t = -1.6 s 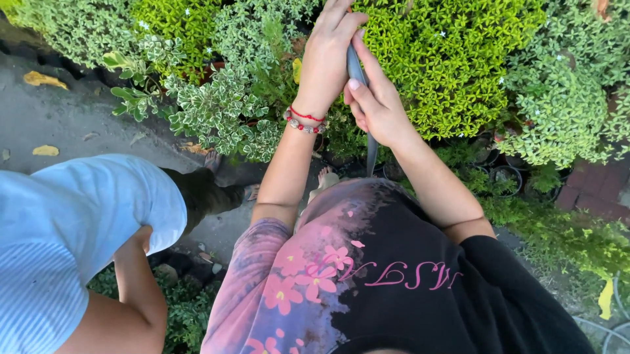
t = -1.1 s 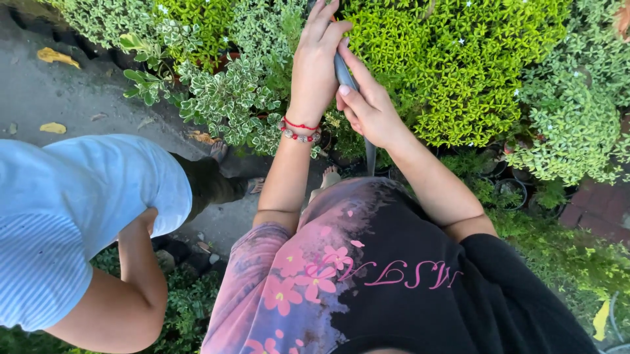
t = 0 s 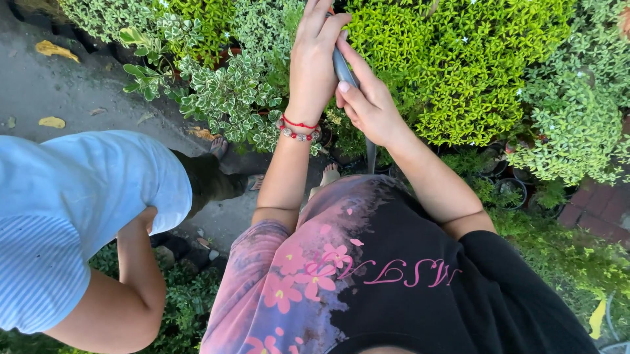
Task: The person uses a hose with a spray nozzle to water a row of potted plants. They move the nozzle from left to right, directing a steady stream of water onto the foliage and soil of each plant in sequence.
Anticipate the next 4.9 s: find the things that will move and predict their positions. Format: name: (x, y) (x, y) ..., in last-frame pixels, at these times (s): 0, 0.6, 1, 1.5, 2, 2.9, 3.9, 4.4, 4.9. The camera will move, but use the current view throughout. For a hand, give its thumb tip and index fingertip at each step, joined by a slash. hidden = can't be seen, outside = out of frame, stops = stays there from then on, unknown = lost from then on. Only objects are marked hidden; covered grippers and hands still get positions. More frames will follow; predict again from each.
gray garden hose with orange spray nozzle: (340, 62) (337, 59) (328, 56) (303, 53) (293, 52) (292, 49) (333, 75) stops
left hand: (339, 32)/(347, 17) (337, 32)/(344, 17) (327, 27)/(334, 14) (303, 23)/(307, 9) (292, 22)/(295, 8) (289, 21)/(294, 6) (336, 61)/(338, 44) (330, 61)/(333, 44) (331, 63)/(335, 46)
right hand: (341, 83)/(342, 40) (341, 81)/(339, 39) (332, 76)/(329, 36) (309, 74)/(303, 32) (299, 72)/(292, 31) (299, 67)/(291, 28) (336, 90)/(331, 60) stops

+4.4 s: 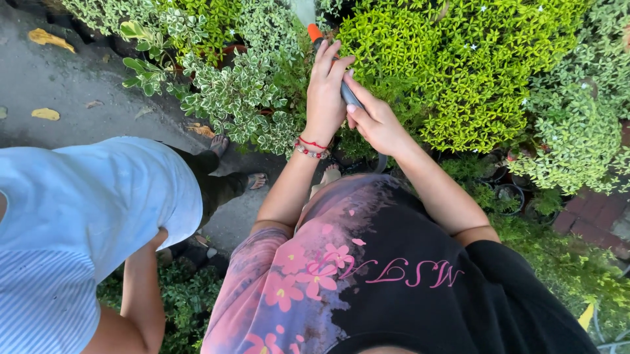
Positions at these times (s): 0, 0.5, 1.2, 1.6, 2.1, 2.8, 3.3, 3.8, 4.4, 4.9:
gray garden hose with orange spray nozzle: (346, 90) (348, 94) (349, 101) (346, 103) (343, 104) (295, 102) (274, 101) (267, 100) (307, 98) (360, 127)
left hand: (348, 75)/(352, 58) (349, 77)/(353, 60) (349, 84)/(355, 67) (345, 85)/(352, 68) (342, 86)/(348, 70) (295, 80)/(296, 64) (273, 79)/(273, 62) (268, 78)/(267, 62) (306, 78)/(310, 64) (361, 113)/(366, 97)
right hand: (350, 106)/(345, 74) (351, 109)/(346, 76) (353, 116)/(348, 83) (349, 118)/(344, 86) (346, 120)/(342, 87) (298, 119)/(289, 85) (276, 117)/(265, 84) (270, 116)/(259, 83) (307, 114)/(302, 80) (361, 144)/(359, 113)

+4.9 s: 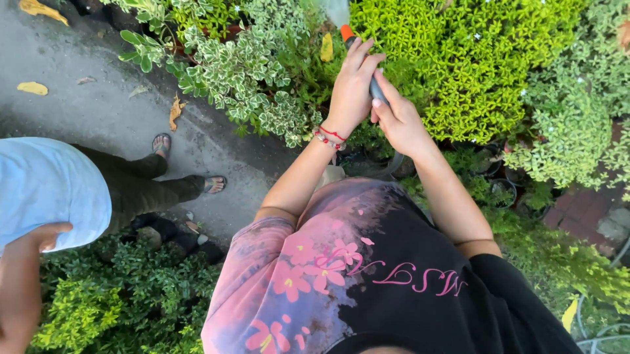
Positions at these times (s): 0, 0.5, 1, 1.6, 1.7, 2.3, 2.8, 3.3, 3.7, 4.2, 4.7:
gray garden hose with orange spray nozzle: (375, 88) (412, 125) (372, 129) (257, 92) (245, 88) (219, 79) (211, 73) (228, 66) (235, 54) (165, 20) outside
left hand: (376, 75)/(383, 57) (416, 110)/(425, 93) (373, 115)/(379, 97) (265, 87)/(261, 65) (254, 86)/(250, 64) (226, 74)/(226, 54) (217, 61)/(216, 44) (230, 46)/(231, 35) (237, 35)/(235, 21) (174, 9)/outside outside
right hand: (377, 102)/(376, 71) (413, 140)/(418, 107) (375, 144)/(373, 112) (255, 102)/(249, 76) (241, 97)/(237, 73) (210, 86)/(210, 63) (202, 83)/(200, 55) (234, 84)/(225, 53) (232, 64)/(227, 37) (158, 25)/outside outside

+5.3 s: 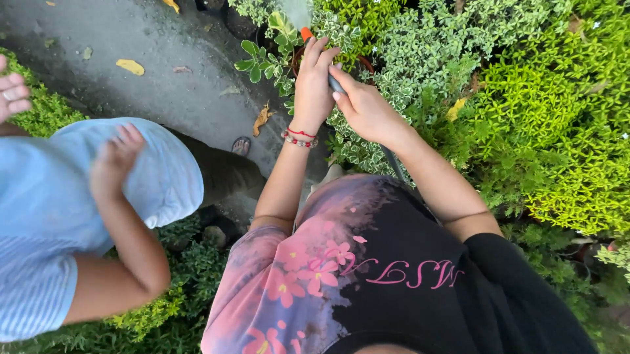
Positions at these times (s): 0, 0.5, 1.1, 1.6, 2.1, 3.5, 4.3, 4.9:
gray garden hose with orange spray nozzle: (334, 82) (323, 76) (319, 81) (323, 101) (281, 95) outside outside outside
left hand: (337, 66)/(338, 49) (326, 62)/(329, 45) (320, 68)/(326, 52) (325, 89)/(328, 73) (286, 83)/(289, 66) outside outside outside
right hand: (335, 94)/(331, 66) (323, 88)/(319, 60) (318, 92)/(316, 64) (321, 114)/(319, 87) (273, 105)/(274, 78) outside outside outside

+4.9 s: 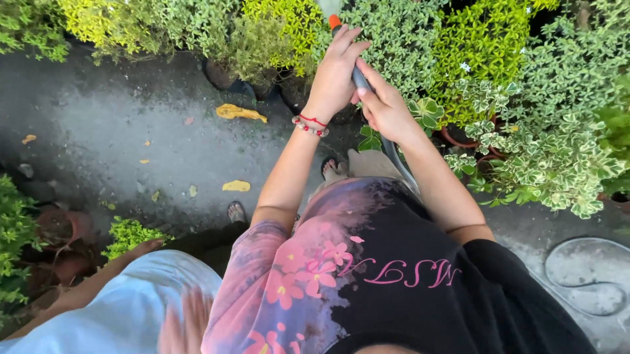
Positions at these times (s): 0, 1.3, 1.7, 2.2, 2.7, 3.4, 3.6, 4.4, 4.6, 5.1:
gray garden hose with orange spray nozzle: (358, 77) (416, 24) (457, 6) outside outside outside outside outside outside outside
left hand: (352, 73)/(368, 45) (406, 25)/outside (447, 4)/outside (456, 4)/outside outside outside outside outside outside outside
right hand: (361, 90)/(360, 58) (424, 33)/outside (462, 17)/outside (479, 9)/outside (487, 5)/outside outside outside outside outside outside

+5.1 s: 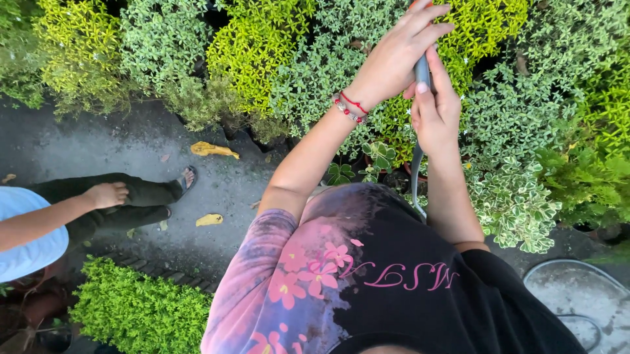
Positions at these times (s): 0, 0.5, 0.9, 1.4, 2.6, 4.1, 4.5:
gray garden hose with orange spray nozzle: (421, 69) (389, 89) (350, 91) (314, 90) (285, 90) (232, 104) (216, 109)
left hand: (424, 54)/(448, 27) (397, 74)/(409, 50) (359, 80)/(370, 57) (320, 82)/(333, 58) (298, 71)/(299, 45) (234, 94)/(231, 70) (215, 94)/(213, 73)
right hand: (422, 84)/(433, 50) (390, 102)/(395, 70) (351, 103)/(356, 75) (312, 103)/(317, 75) (283, 103)/(285, 72) (236, 116)/(227, 90) (217, 119)/(209, 93)

